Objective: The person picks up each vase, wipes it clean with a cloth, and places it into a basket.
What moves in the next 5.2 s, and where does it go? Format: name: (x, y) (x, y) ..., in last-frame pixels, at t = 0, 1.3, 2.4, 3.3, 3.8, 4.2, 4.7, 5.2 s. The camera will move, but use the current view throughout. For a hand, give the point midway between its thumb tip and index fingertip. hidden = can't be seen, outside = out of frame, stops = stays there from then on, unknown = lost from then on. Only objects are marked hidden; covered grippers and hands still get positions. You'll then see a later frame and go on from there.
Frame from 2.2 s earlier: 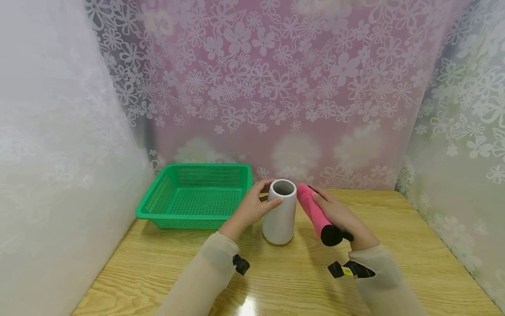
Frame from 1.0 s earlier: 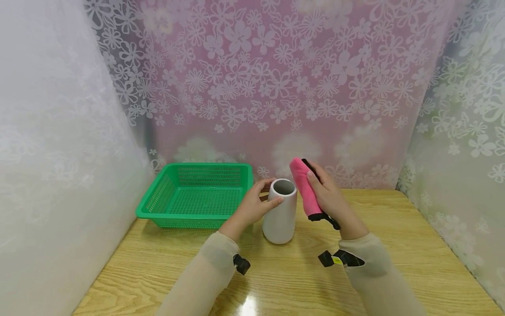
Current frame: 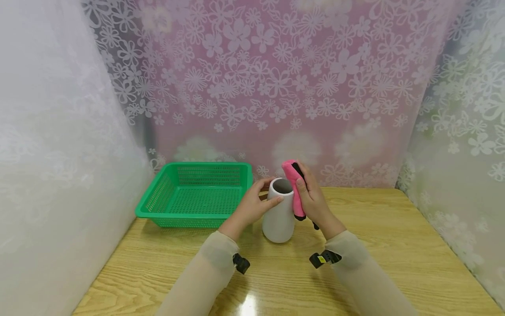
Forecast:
pink cloth with black trim: (296, 190) (299, 214) (301, 233) (305, 236) (310, 237) (314, 234) (319, 223) (319, 209)
right hand: (302, 171) (301, 186) (299, 205) (303, 209) (306, 213) (311, 210) (318, 197) (321, 183)

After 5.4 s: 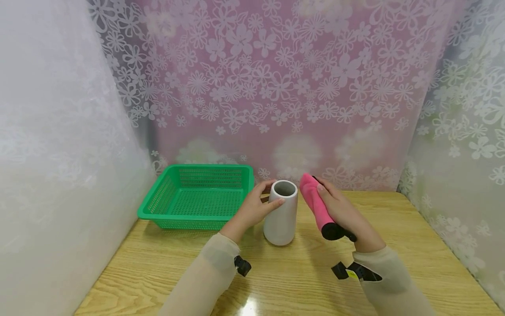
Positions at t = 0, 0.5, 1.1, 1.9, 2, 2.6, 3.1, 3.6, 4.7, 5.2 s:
pink cloth with black trim: (319, 206) (313, 194) (304, 191) (298, 192) (298, 192) (299, 196) (301, 214) (302, 225) (305, 234) (309, 235)
right hand: (320, 180) (319, 169) (310, 168) (304, 171) (304, 171) (305, 174) (300, 184) (300, 192) (300, 205) (301, 210)

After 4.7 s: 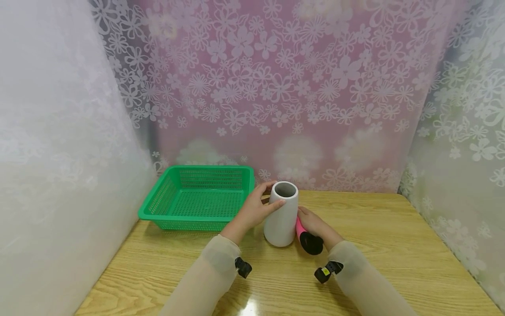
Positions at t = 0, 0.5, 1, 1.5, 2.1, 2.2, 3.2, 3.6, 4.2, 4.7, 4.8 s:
pink cloth with black trim: (305, 235) (310, 237) (312, 237) (316, 238) (323, 223) (324, 220) (315, 187) (306, 187) (299, 191) (298, 194) (299, 196)
right hand: (300, 206) (302, 211) (305, 215) (310, 216) (320, 198) (321, 195) (321, 164) (312, 166) (304, 172) stops

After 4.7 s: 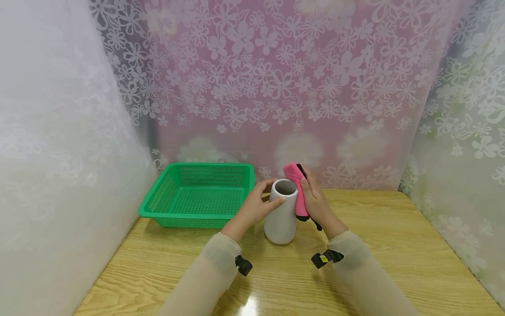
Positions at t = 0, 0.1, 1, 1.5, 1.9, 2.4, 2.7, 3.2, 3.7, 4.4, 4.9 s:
pink cloth with black trim: (299, 192) (300, 194) (302, 222) (303, 230) (305, 234) (307, 236) (307, 237) (311, 238) (313, 241) (321, 239) (332, 226)
right hand: (306, 171) (305, 173) (303, 192) (301, 199) (301, 206) (302, 208) (302, 209) (305, 213) (308, 218) (316, 215) (328, 202)

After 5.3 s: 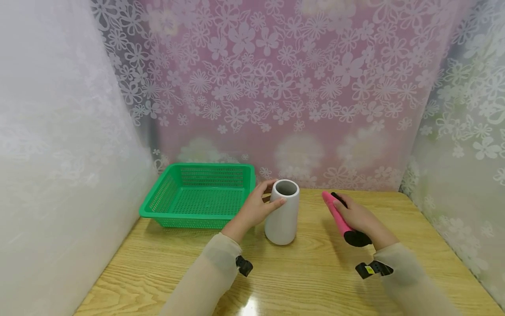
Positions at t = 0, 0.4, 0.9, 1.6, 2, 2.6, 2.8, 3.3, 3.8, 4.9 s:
pink cloth with black trim: (342, 219) (351, 215) (355, 217) (356, 221) (356, 224) stops
right hand: (339, 196) (349, 193) (353, 196) (353, 204) (351, 208) stops

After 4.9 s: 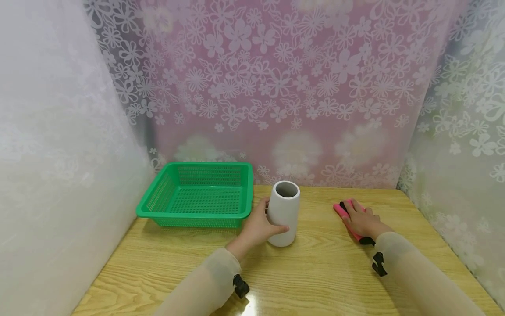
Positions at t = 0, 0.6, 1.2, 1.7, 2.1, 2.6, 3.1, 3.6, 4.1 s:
white ceramic vase: (283, 214) (283, 212) (277, 199) (258, 180) (243, 174) (231, 172) (220, 170) (210, 170) (204, 170)
left hand: (287, 211) (287, 209) (281, 199) (262, 182) (247, 176) (235, 173) (225, 172) (216, 173) (210, 173)
right hand: (348, 209) (349, 209) (349, 209) (349, 208) (350, 206) (343, 199) (332, 195) (316, 195) (300, 197)

